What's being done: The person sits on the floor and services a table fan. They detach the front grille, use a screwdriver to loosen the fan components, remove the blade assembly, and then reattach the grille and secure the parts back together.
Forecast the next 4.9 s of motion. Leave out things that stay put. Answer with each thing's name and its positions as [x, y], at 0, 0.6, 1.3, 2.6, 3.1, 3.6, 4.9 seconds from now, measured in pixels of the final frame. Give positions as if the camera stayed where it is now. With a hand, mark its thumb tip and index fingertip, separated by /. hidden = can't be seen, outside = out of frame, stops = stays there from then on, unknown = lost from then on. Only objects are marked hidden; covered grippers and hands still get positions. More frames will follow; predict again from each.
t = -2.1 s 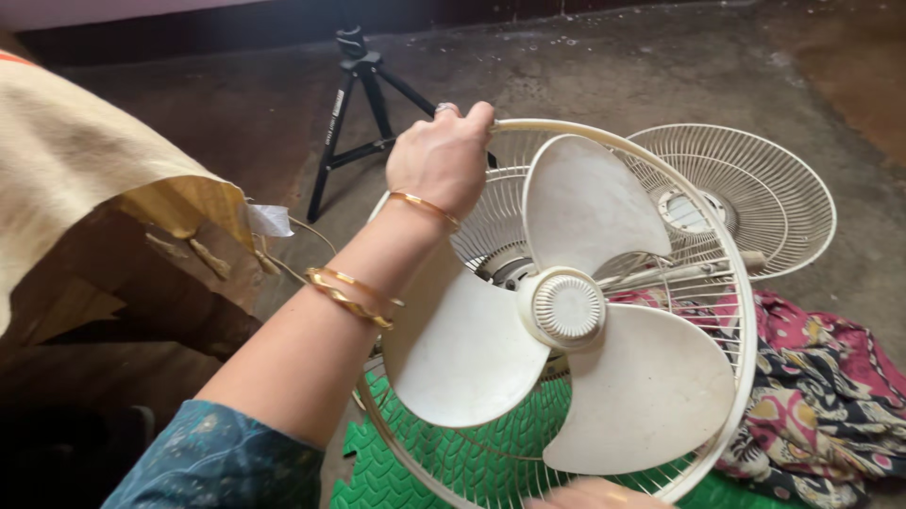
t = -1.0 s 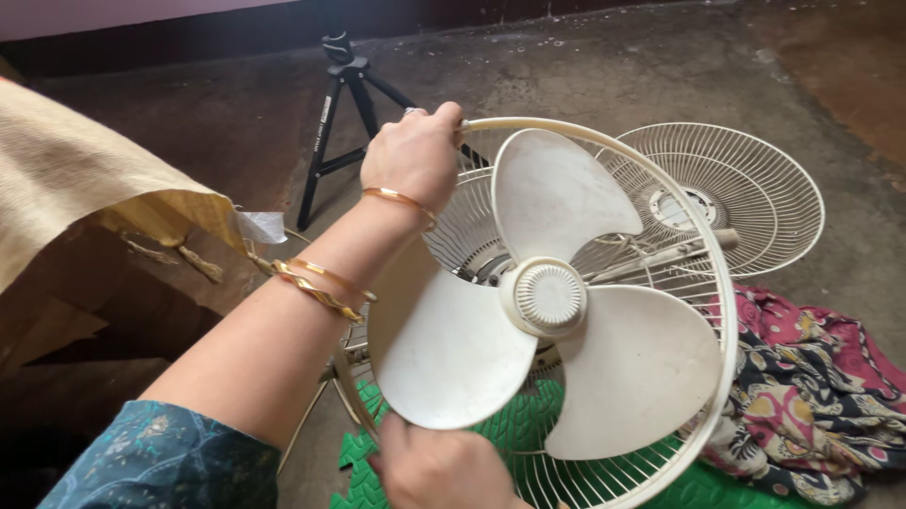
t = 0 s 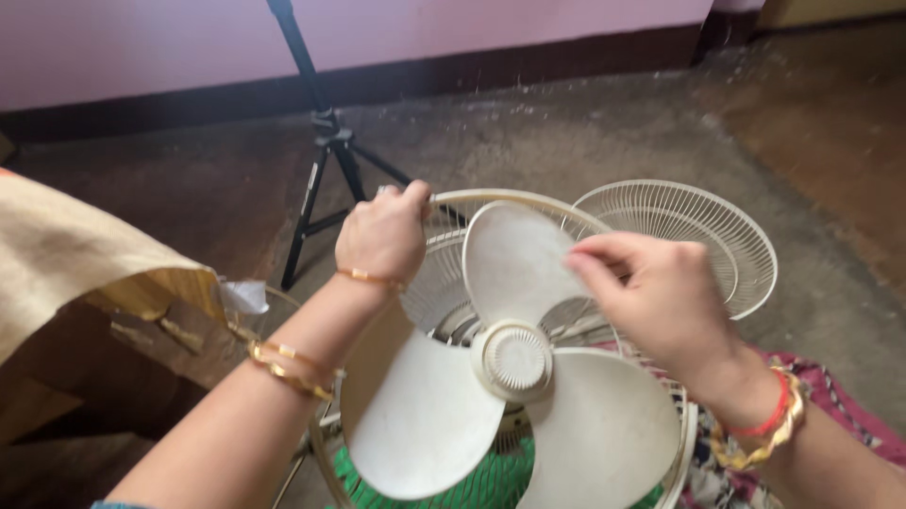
white table fan: [507, 353] [498, 366] [451, 373] [489, 339] [495, 338] [453, 345] [424, 341]
round wire front grille: [668, 247] [668, 247] [675, 242] hidden hidden [836, 153] [836, 153]
left hand: [419, 209]/[423, 206] [411, 210]/[404, 205] [372, 221]/[365, 206] [410, 189]/[405, 184] [409, 180]/[405, 177] [354, 192]/[357, 185] [336, 195]/[325, 189]
right hand: [578, 266]/[576, 253] [619, 230]/[610, 211] [717, 280]/[689, 297] unknown

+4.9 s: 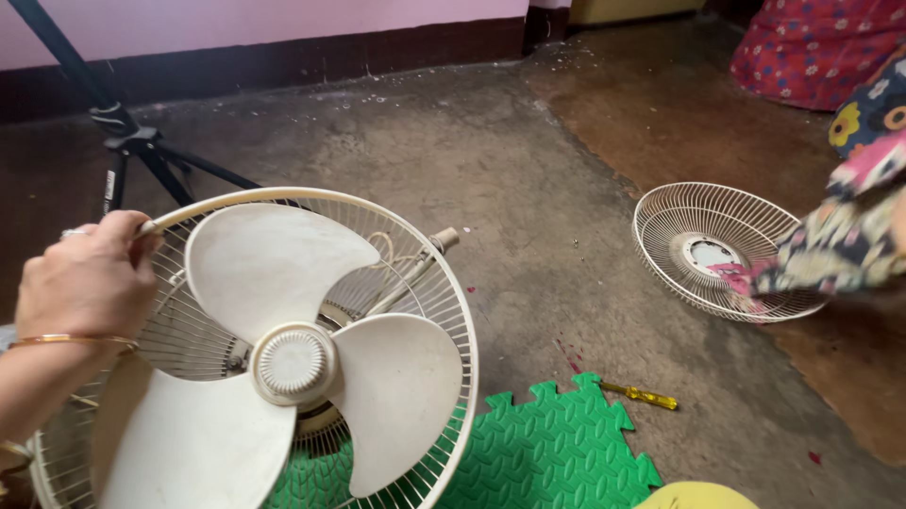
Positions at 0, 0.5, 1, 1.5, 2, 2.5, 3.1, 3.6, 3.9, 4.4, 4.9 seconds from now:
white table fan: [294, 368] [308, 361] [340, 353] [355, 354] [361, 363] [372, 338] [368, 249] [384, 324] [392, 383] [379, 350] [370, 346]
yellow screwdriver: [637, 394] [624, 389] [455, 169] [246, 185] [438, 217] [503, 268] [474, 202] [503, 305] [514, 398] [479, 334] [477, 339]
left hand: [163, 231]/[149, 223] [165, 233]/[158, 232] [200, 227]/[196, 225] [220, 235]/[215, 230] [246, 229]/[242, 221] [305, 214]/[305, 198] [267, 156]/[271, 138] [276, 257]/[290, 234] [279, 355]/[289, 331] [283, 311]/[292, 289] [271, 323]/[247, 285]

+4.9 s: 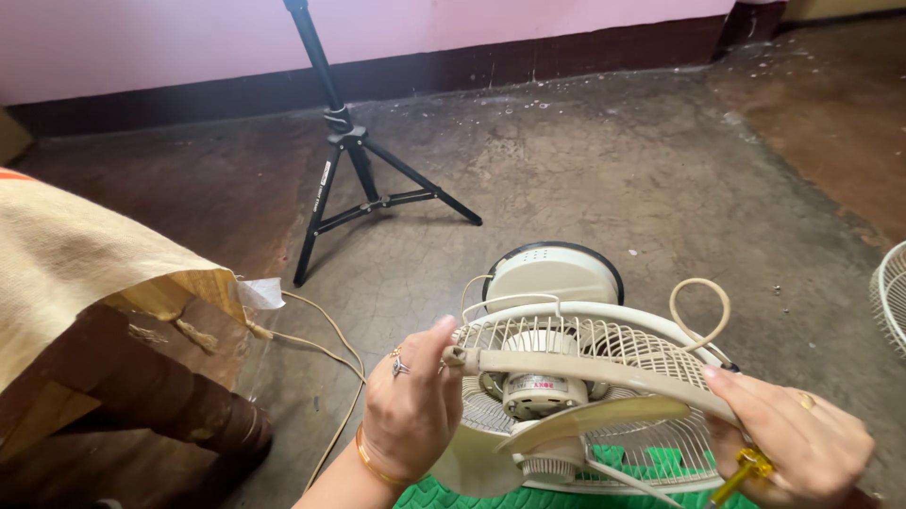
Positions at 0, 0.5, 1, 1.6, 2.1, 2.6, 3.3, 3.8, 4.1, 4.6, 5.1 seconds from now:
white table fan: [552, 410] [559, 404] [553, 402] [558, 412] [556, 410] [550, 412] [537, 400] stops
yellow screwdriver: [742, 474] [757, 463] [756, 435] [745, 428] [731, 431] [697, 271] [533, 306] [537, 324] stops
left hand: [450, 357]/[443, 319] [474, 377]/[420, 281] [465, 349]/[483, 294] [492, 363]/[480, 299] [508, 325]/[473, 298] [488, 336]/[450, 301] [499, 353]/[455, 307] [506, 356]/[461, 306] [506, 355]/[464, 310] [508, 351]/[469, 308] [517, 348]/[485, 312]
right hand: [730, 400]/[722, 367] [739, 398]/[738, 365] [732, 381]/[738, 355] [738, 389]/[737, 364] [725, 391]/[726, 363] [687, 303]/[696, 266] [587, 300]/[519, 283] [598, 282]/[522, 298] [565, 312]/[520, 320] [586, 311]/[520, 309] [598, 318]/[524, 313]

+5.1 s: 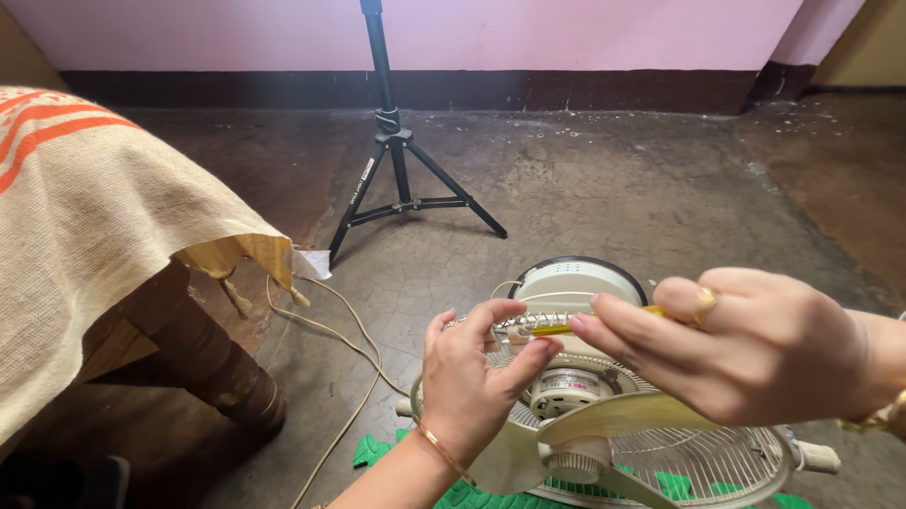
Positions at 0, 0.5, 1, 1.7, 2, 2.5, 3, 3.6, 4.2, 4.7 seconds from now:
left hand: [555, 348]/[524, 312] [559, 346]/[533, 315] [566, 346]/[536, 315] [572, 348]/[540, 315] [572, 345]/[540, 313] [568, 342]/[541, 316] [568, 343]/[544, 321] stops
right hand: [650, 325]/[583, 309] [628, 349]/[590, 315] [645, 341]/[616, 305] [610, 307]/[630, 320] [624, 348]/[615, 311] [610, 343]/[621, 316] [627, 350]/[614, 310] [603, 328]/[609, 316] [648, 334]/[621, 301] [610, 322]/[612, 322]

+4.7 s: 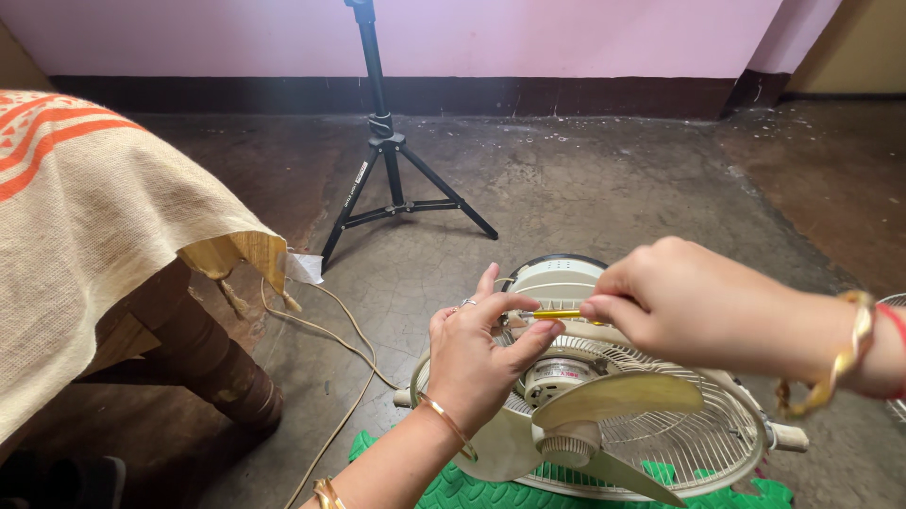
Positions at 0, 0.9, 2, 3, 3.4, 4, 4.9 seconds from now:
left hand: [553, 332]/[536, 313] [550, 331]/[531, 309] [551, 328]/[531, 306] [548, 325]/[528, 304] [553, 325]/[533, 305] [552, 327]/[532, 306] [554, 326]/[535, 294]
right hand: [593, 313]/[595, 313] [583, 313]/[600, 321] [581, 332]/[592, 308] [579, 321]/[587, 301] [592, 329]/[591, 302] [578, 330]/[586, 304] [582, 307]/[597, 319]

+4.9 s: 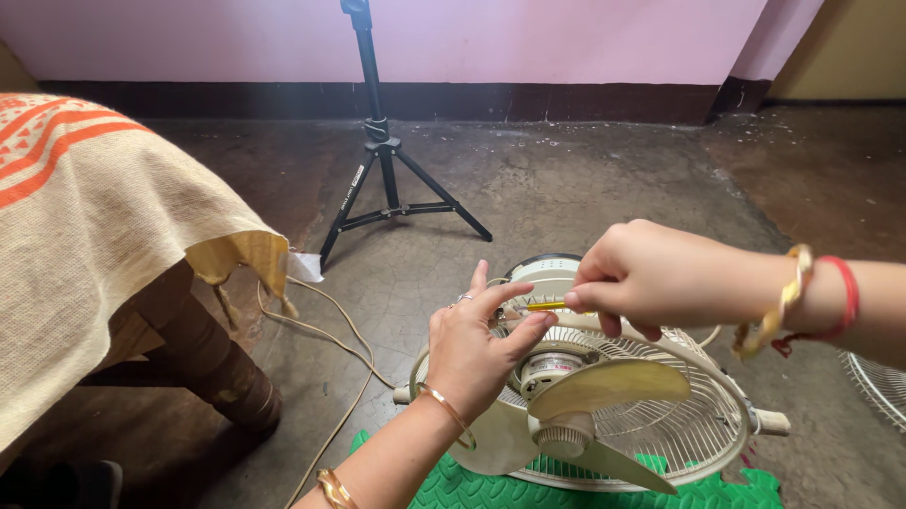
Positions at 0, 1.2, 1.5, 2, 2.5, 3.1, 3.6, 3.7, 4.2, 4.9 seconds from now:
right hand: [576, 303]/[590, 315] [577, 330]/[583, 304] [573, 325]/[586, 298] [566, 308]/[583, 302] [601, 306]/[587, 289] [576, 300]/[585, 313] [593, 320]/[585, 296] [586, 320]/[584, 301] [583, 321]/[587, 298] [565, 297]/[583, 309]

